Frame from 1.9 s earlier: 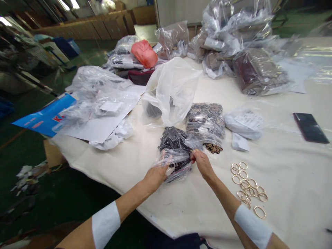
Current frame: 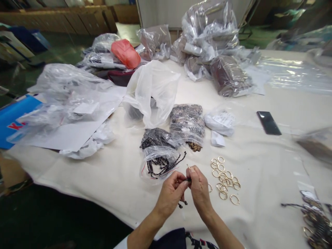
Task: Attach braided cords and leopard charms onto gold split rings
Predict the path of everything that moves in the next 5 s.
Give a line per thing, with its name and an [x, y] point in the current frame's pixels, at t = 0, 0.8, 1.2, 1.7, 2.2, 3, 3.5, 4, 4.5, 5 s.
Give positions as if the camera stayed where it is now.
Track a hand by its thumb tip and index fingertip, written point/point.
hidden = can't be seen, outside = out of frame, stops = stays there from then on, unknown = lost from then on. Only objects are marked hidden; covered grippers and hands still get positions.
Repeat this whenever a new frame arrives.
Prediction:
gold split ring: [188, 169] [188, 184] [188, 184] [196, 184] [203, 186] [217, 185] [210, 185] [193, 204] [192, 209] [196, 204]
black braided cord: [184, 187] [180, 193] [178, 195] [190, 188] [191, 187] [199, 190] [204, 181] [197, 193] [196, 197] [198, 194]
leopard print charm: hidden hidden hidden hidden [198, 147] [201, 150] [198, 197] [187, 219] [184, 225] [185, 222]
left hand: [187, 182]/[184, 182] [186, 185]/[182, 186] [186, 183]/[182, 184] [188, 188]/[193, 186] [194, 150]/[198, 150] [202, 152]/[205, 151] [199, 184]/[200, 189] [188, 210]/[192, 210] [187, 215]/[188, 211] [188, 209]/[191, 206]
right hand: [193, 168]/[192, 179] [189, 190]/[190, 200] [190, 188]/[190, 199] [199, 184]/[200, 200] [201, 186]/[201, 201] [213, 187]/[212, 202] [208, 187]/[212, 202] [193, 207]/[192, 216] [191, 215]/[189, 223] [193, 211]/[191, 218]

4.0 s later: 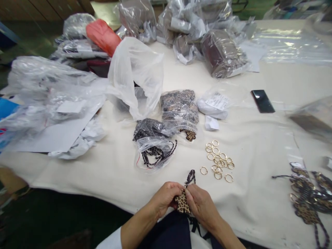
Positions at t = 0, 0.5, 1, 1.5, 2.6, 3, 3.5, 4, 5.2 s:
gold split ring: [185, 188] [186, 192] [189, 188] [187, 190] [321, 199] outside hidden hidden hidden
black braided cord: [191, 177] [191, 180] [193, 178] [192, 179] [324, 234] [327, 231] stops
leopard print charm: [183, 202] [180, 208] [181, 204] [181, 202] [306, 211] stops
gold split ring: [204, 171] [204, 171] [204, 171] [204, 171] [204, 171] [206, 175] [208, 183] [200, 184] [203, 181]
left hand: [183, 193]/[187, 193] [182, 198]/[183, 194] [183, 193]/[186, 189] [182, 194]/[185, 196] [203, 170]/[206, 167] [209, 172]/[209, 174] [206, 185]/[208, 178] [197, 186]/[199, 188] [200, 181]/[203, 185]
right hand: [188, 191]/[188, 198] [186, 197]/[186, 205] [188, 194]/[187, 200] [187, 197]/[184, 203] [307, 194]/[314, 191] [232, 179]/[226, 172] [213, 183]/[204, 179] [201, 184]/[200, 188] [204, 179]/[202, 192]

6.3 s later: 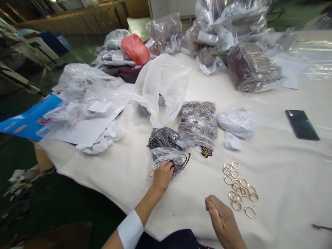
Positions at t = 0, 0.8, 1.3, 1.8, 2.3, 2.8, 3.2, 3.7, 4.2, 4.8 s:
gold split ring: [209, 201] [209, 211] [206, 214] [209, 210] [207, 213] [210, 220] [227, 229] [226, 227] [246, 209] [223, 222]
black braided cord: [172, 165] [173, 205] [185, 184] [201, 222] [198, 215] [205, 220] [219, 212] [225, 217] [248, 199] [214, 212]
leopard print charm: [206, 151] [206, 151] [206, 151] [206, 151] [206, 151] [206, 151] [206, 151] [206, 151] [229, 219] [205, 240]
left hand: [172, 168]/[174, 168] [167, 200]/[167, 202] [186, 187]/[188, 181] [204, 219]/[209, 215] [203, 214]/[207, 213] [201, 223]/[207, 219] [203, 160]/[205, 158] [209, 155]/[207, 155] [219, 216]/[223, 211] [212, 225]/[209, 222]
right hand: [210, 202]/[210, 215] [211, 212]/[211, 227] [209, 216]/[209, 230] [213, 212]/[212, 224] [210, 215]/[208, 227] [216, 218]/[212, 238] [234, 231]/outside [236, 230]/[228, 247] [253, 215]/[236, 214] [226, 229]/[220, 241]

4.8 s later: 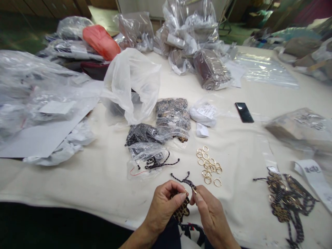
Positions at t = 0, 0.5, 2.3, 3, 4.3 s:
gold split ring: [195, 191] [191, 202] [283, 181] hidden hidden
black braided cord: [186, 181] [186, 187] [298, 232] [299, 216] hidden
leopard print charm: [181, 207] [178, 204] [282, 204] [283, 205] hidden
gold split ring: [201, 162] [201, 162] [201, 160] [205, 176] [206, 184]
left hand: [187, 195]/[185, 194] [188, 206]/[190, 204] [199, 163]/[198, 160] [203, 179]/[201, 173] [204, 185]/[205, 184]
right hand: [197, 194]/[194, 206] [193, 204]/[188, 211] [270, 181]/[268, 178] [207, 174]/[204, 182] [207, 182]/[206, 191]

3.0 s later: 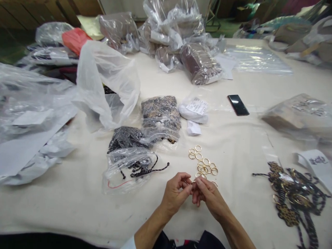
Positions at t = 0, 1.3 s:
gold split ring: [193, 181] [198, 190]
left hand: [192, 185]/[190, 178] [196, 192]/[196, 190]
right hand: [197, 179]/[194, 189] [199, 187]/[198, 198]

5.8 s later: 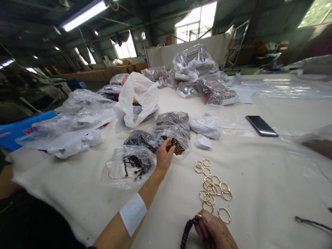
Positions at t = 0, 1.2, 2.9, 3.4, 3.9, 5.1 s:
gold split ring: [199, 216] [197, 211] hidden outside outside hidden
black braided cord: [187, 232] outside hidden hidden hidden hidden
leopard print charm: [172, 145] [187, 221] hidden hidden hidden hidden
gold split ring: [198, 168] [198, 168] [197, 169] [204, 192] [208, 208] [198, 212]
left hand: [174, 147]/[172, 140] [194, 212]/[192, 212] [196, 168]/[196, 165] [204, 187]/[203, 190] [204, 211]/[205, 208] [177, 163]/[181, 164]

